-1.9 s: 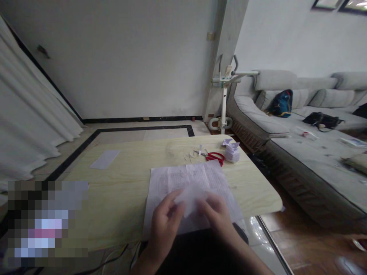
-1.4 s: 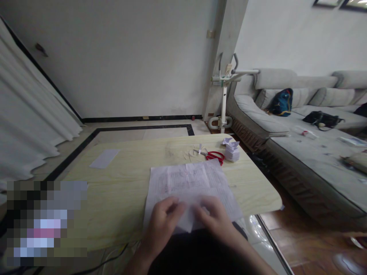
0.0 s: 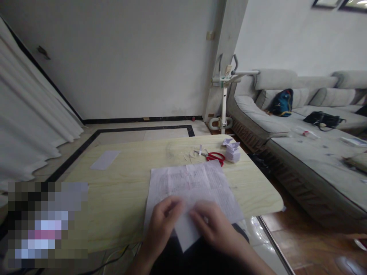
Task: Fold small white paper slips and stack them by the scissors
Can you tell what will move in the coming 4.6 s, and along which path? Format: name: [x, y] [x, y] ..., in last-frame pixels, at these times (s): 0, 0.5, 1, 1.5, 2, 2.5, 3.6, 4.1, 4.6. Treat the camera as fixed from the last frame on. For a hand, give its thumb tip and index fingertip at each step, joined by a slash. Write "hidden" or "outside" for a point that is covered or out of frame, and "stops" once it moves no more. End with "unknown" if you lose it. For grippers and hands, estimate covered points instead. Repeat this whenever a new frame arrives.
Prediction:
small white paper slip: [186, 228] [177, 215] [184, 219] [188, 208] [184, 208] [190, 212] [194, 223] [194, 223] [189, 213]
left hand: [183, 203]/[185, 208] [173, 195]/[173, 202] [182, 201]/[183, 208] [183, 201]/[182, 209] [182, 200]/[177, 217] [187, 209]/[184, 215] [183, 212]/[181, 209] [185, 213]/[181, 211] [182, 210]/[178, 208]
right hand: [190, 212]/[196, 227] [187, 214]/[193, 226] [191, 209]/[192, 217] [196, 203]/[196, 216] [194, 208]/[195, 218] [197, 206]/[199, 219] [201, 206]/[211, 221] [200, 204]/[210, 222] [196, 208]/[203, 223]

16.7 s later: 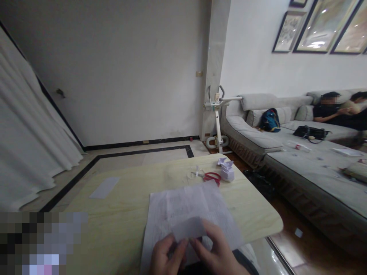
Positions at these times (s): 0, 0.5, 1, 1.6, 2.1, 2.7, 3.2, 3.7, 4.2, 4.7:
small white paper slip: [189, 229] [190, 228] [195, 220] [188, 230] [189, 233] [188, 233] [188, 232] [188, 241] [190, 253] [191, 253]
right hand: [194, 242]/[193, 225] [196, 240]/[194, 228] [200, 229]/[198, 220] [195, 241]/[191, 227] [194, 247]/[190, 228] [195, 244]/[191, 229] [199, 233]/[196, 232] [197, 239]/[192, 233] [198, 232]/[196, 246] [196, 231]/[196, 248]

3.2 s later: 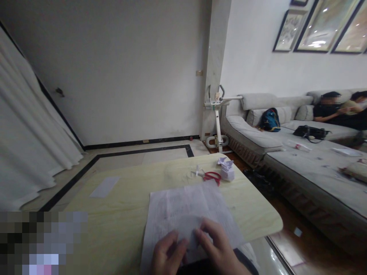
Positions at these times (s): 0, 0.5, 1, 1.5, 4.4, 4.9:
small white paper slip: [188, 231] [188, 240] [190, 252] [191, 252] [176, 232] [172, 230]
right hand: [198, 232]/[196, 231] [197, 238]/[192, 232] [198, 231]/[196, 245] [196, 230]/[196, 247] unknown

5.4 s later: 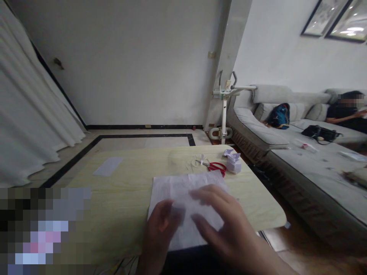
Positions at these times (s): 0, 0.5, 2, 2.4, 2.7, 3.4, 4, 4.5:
small white paper slip: [180, 214] [185, 213] [190, 227] [190, 228] [191, 228] [192, 238] [195, 235] [194, 234]
right hand: [190, 227]/[183, 205] [191, 211]/[191, 216] [192, 217]/[193, 226] [194, 219]/[193, 225] [194, 220]/[194, 227] [196, 227]/[195, 237] [198, 221]/[200, 233] [199, 220]/[201, 232]

